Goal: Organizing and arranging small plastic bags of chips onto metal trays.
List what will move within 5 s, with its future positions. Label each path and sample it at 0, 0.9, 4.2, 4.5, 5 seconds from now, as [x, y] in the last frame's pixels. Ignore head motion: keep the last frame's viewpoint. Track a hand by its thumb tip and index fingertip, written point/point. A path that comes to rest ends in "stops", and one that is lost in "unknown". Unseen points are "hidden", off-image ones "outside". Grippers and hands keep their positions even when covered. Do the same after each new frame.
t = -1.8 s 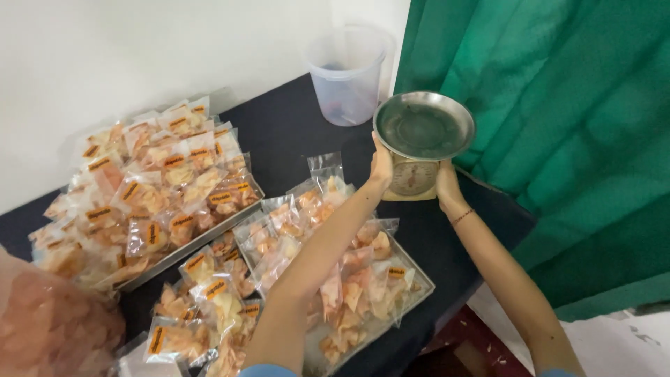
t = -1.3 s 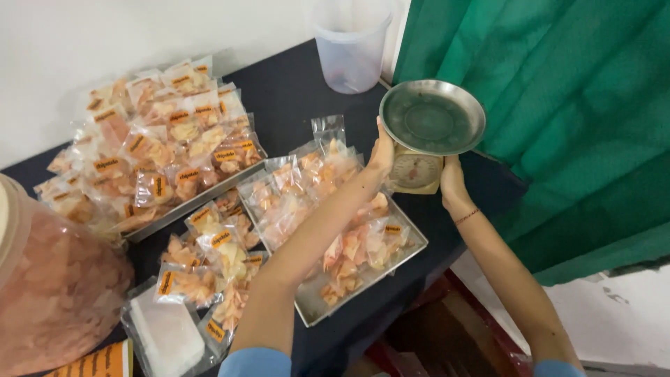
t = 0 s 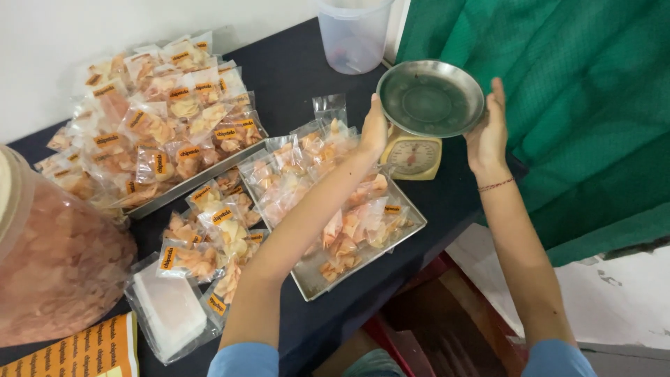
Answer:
kitchen scale with metal pan: [423, 124] [425, 126] [410, 138] stops
left hand: [376, 87]/[388, 103] [384, 99]/[404, 125] [235, 358]/[261, 352] [159, 290]/[158, 284] [186, 278]/[155, 261]
right hand: [493, 95]/[498, 79] [443, 135]/[443, 125] [245, 309]/[234, 318] [196, 260]/[184, 246] [191, 277]/[174, 233]

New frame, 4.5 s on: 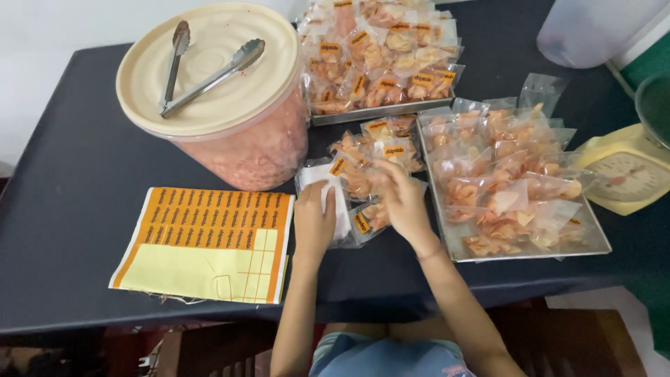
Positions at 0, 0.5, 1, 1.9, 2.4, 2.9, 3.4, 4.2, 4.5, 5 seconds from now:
labeled bag of orange chips: [353, 174] [356, 171] [375, 163] [390, 6] [388, 26] [399, 9] hidden hidden hidden hidden
labeled bag of mixed chips: [373, 218] [373, 218] [373, 218] [373, 218] [373, 218] [373, 218] [373, 218] [393, 222] [397, 216] [333, 213]
left hand: [334, 188]/[331, 183] [354, 189]/[337, 164] [370, 168]/[365, 159] [376, 26]/[378, 5] [385, 47]/[373, 31] [397, 33]/[394, 20] [381, 142]/[386, 129] [393, 253]/[403, 248] [380, 235]/[391, 224] [317, 211]/[319, 205]
right hand: [381, 176]/[375, 160] [356, 191]/[368, 147] [367, 181]/[379, 169] [396, 17]/outside [390, 36]/[401, 3] [399, 20]/outside [402, 150]/[392, 125] [402, 232]/[409, 220] [409, 238]/[420, 232] [404, 208]/[410, 188]

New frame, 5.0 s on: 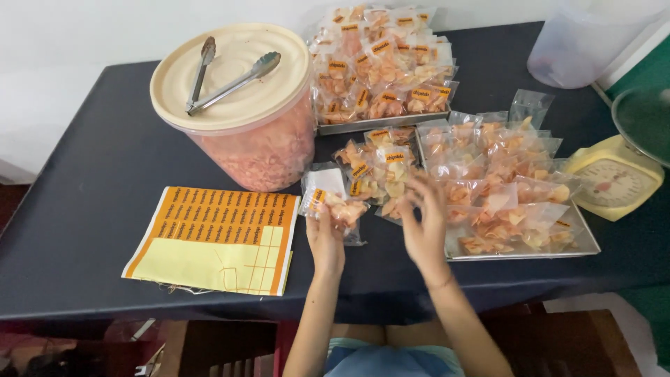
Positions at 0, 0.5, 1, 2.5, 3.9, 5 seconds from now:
labeled bag of mixed chips: [335, 207] [344, 203] [365, 143] [372, 13] [378, 13] [386, 13]
labeled bag of pale chips: [395, 169] [392, 167] [407, 132] [417, 39] [416, 99] [429, 50]
left hand: [321, 203]/[322, 199] [334, 199]/[335, 198] [358, 141]/[355, 135] [362, 9]/outside [387, 26]/[398, 9] [388, 23]/[376, 15]
right hand: [399, 197]/[404, 178] [380, 178]/[395, 135] [400, 139]/[414, 90] [417, 35]/[429, 12] [406, 122]/[428, 109] [447, 35]/[439, 27]

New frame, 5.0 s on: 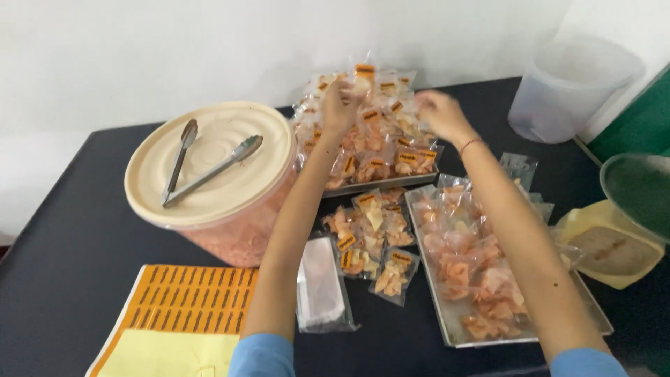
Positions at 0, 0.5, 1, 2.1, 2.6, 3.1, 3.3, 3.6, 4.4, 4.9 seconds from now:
labeled bag of yellow chips: [370, 209] [370, 209] [370, 209] [370, 209] [373, 199] [372, 203] [365, 206] [365, 207] [360, 211] [366, 176]
labeled bag of pink chips: hidden hidden hidden hidden hidden hidden hidden hidden [345, 229] [344, 196]
left hand: [363, 93]/[351, 86] [364, 96]/[354, 84] [365, 88]/[359, 80] [369, 207]/[355, 182] [373, 233]/[368, 217] [382, 269]/[381, 250] [385, 279]/[388, 250] [383, 274]/[390, 250] [358, 232]/[339, 190] [347, 216]/[332, 196]
right hand: [422, 105]/[413, 96] [401, 129]/[407, 111] [402, 127]/[411, 106] [370, 188]/[373, 176] [369, 208]/[371, 189] [368, 207]/[373, 190] [362, 210]/[369, 202] [362, 214]/[371, 203] [370, 210]/[370, 199] [372, 188]/[378, 170]

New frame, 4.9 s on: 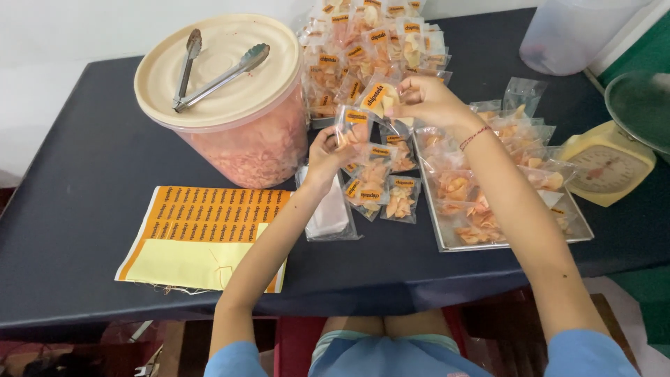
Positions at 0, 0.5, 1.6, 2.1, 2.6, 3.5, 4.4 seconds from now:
labeled bag of yellow chips: [382, 99] [381, 116] outside outside outside [423, 8] [423, 8]
labeled bag of pink chips: [355, 128] [354, 128] [351, 17] [356, 9] [357, 16] [365, 7] [365, 7]
left hand: [358, 147]/[342, 129] [353, 132]/[354, 127] [352, 43]/[332, 31] [352, 37]/[340, 26] [353, 41]/[342, 26] [396, 56]/[399, 47] [418, 36]/[418, 35]
right hand: [387, 114]/[394, 97] [383, 122]/[381, 115] [420, 30]/[433, 13] [413, 18]/outside [401, 23]/[405, 12] [436, 43]/[441, 31] [439, 49]/[440, 30]

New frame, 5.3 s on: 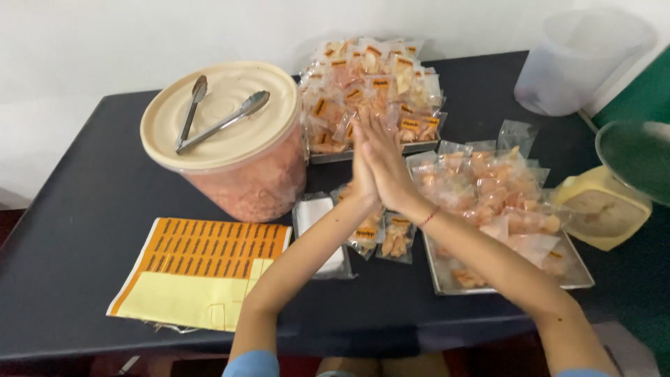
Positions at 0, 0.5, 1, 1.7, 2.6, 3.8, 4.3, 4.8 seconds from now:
small labeled chip bag: [370, 201] [370, 201] [370, 201] [355, 142] [370, 173] [379, 176] [373, 179] [370, 178]
clear bag of orange chips: [392, 188] [392, 188] [396, 181] [386, 186] [395, 193] [400, 199] [395, 200] [392, 202]
left hand: [379, 138]/[365, 114] [361, 166]/[366, 164] [355, 190]/[352, 178] [359, 141]/[347, 131] [382, 163]/[388, 159] [391, 178]/[403, 169] [391, 179]/[398, 172] [388, 181]/[393, 172]
right hand: [367, 147]/[353, 124] [371, 186]/[373, 174] [382, 193]/[395, 182] [393, 182]/[399, 172] [413, 182]/[407, 187] [420, 188]/[415, 182] [413, 185]/[424, 170] [407, 184]/[411, 180]

